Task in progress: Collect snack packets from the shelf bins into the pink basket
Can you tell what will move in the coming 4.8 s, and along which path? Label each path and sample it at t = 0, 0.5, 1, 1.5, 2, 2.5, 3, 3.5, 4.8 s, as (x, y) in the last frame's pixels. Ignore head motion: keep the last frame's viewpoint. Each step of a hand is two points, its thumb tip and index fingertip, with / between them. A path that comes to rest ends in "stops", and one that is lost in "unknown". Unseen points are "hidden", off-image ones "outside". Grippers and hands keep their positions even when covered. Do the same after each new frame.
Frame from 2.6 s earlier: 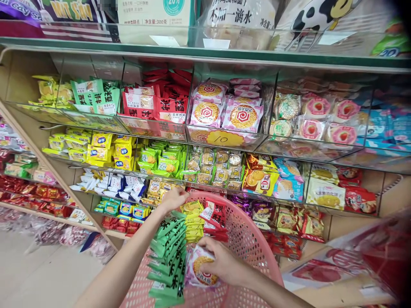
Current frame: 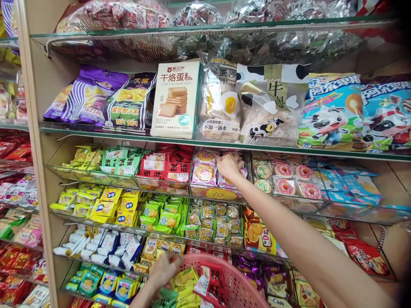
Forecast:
pink plastic basket: (215, 285) (214, 285) (214, 288) outside outside outside outside outside outside
pink spiral cracker packet: hidden hidden hidden (226, 200) outside outside outside outside outside
left hand: (181, 256)/(178, 267) (181, 255)/(178, 266) (180, 255)/(177, 265) (182, 256)/(178, 265) (186, 258)/(183, 265) (187, 260)/(184, 266) (187, 261)/(184, 268) (188, 259)/(185, 266) (191, 261)/(187, 268)

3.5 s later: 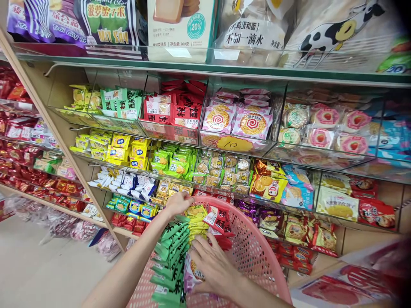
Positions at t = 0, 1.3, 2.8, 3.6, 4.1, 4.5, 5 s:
pink plastic basket: (218, 258) (221, 259) (217, 241) (219, 224) (218, 225) (218, 225) (220, 243)
pink spiral cracker packet: (195, 270) (203, 272) stops
pink spiral cracker packet: hidden hidden hidden hidden hidden (239, 106) (235, 135)
right hand: (188, 297)/(191, 254) (217, 232)/(220, 211) (220, 237)/(222, 211) (234, 118)/(231, 127) (230, 118)/(228, 123) (229, 107)/(233, 111) (252, 134)/(257, 141)

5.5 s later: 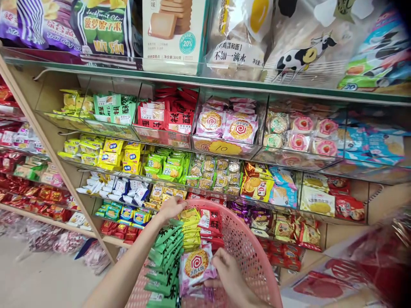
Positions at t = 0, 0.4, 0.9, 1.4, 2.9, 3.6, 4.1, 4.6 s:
pink plastic basket: (212, 258) (212, 261) (213, 263) (212, 227) (211, 223) (211, 238) (211, 241) (214, 229)
pink spiral cracker packet: hidden hidden hidden hidden (239, 108) (222, 235) (198, 265) hidden
right hand: (208, 254)/(214, 263) (202, 260)/(209, 266) (208, 265)/(211, 274) (221, 224)/(228, 236) (235, 129)/(231, 112) (225, 220)/(221, 215) (201, 251)/(198, 240) (210, 220)/(205, 220)

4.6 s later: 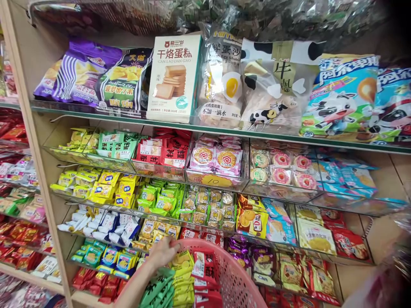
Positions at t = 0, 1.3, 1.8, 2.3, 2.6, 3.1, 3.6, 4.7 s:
pink plastic basket: (211, 276) (209, 300) (209, 280) (206, 271) (209, 274) (206, 272) stops
right hand: (206, 265)/(200, 265) outside unknown

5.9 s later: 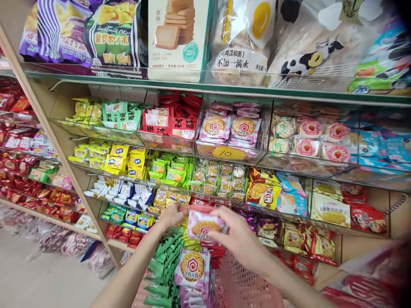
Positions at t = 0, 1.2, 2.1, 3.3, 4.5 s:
pink plastic basket: (213, 262) (215, 262) (219, 269) (214, 233) (209, 231)
pink spiral cracker packet: (207, 227) (193, 263) (197, 267) (190, 259) (190, 259)
left hand: (188, 209)/(182, 212) (189, 208)/(183, 210) (192, 211)/(186, 211) (186, 210)/(182, 212) (179, 209)/(175, 213)
right hand: (212, 229)/(208, 223) (195, 262)/(195, 253) (194, 297)/(194, 256) (236, 154)/(231, 145) (223, 119)/(226, 123)

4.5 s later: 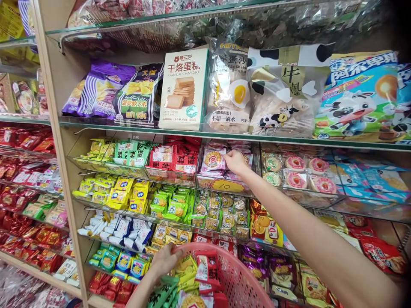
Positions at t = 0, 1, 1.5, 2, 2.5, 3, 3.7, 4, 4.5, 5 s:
pink plastic basket: (215, 279) outside outside outside (214, 284) (218, 271) (215, 269) (216, 271) (215, 275) outside
pink spiral cracker packet: (215, 160) (207, 297) outside outside outside stops
pink spiral cracker packet: hidden hidden hidden hidden hidden hidden (235, 147) (235, 148) (228, 153) (205, 279)
left hand: (182, 248)/(177, 254) (187, 251)/(181, 254) (189, 252)/(181, 257) (189, 254)/(182, 256) (185, 251)/(180, 254) (180, 251)/(176, 253) (177, 252)/(173, 256) (178, 251)/(173, 255) (177, 250)/(173, 254) (184, 251)/(177, 253)
right hand: (222, 156)/(225, 160) (224, 285)/(230, 298) outside outside (218, 270)/(232, 288) (226, 164)/(227, 158) (216, 163)/(220, 145) (217, 162)/(219, 148) (229, 159)/(230, 156) (207, 281)/(210, 273)

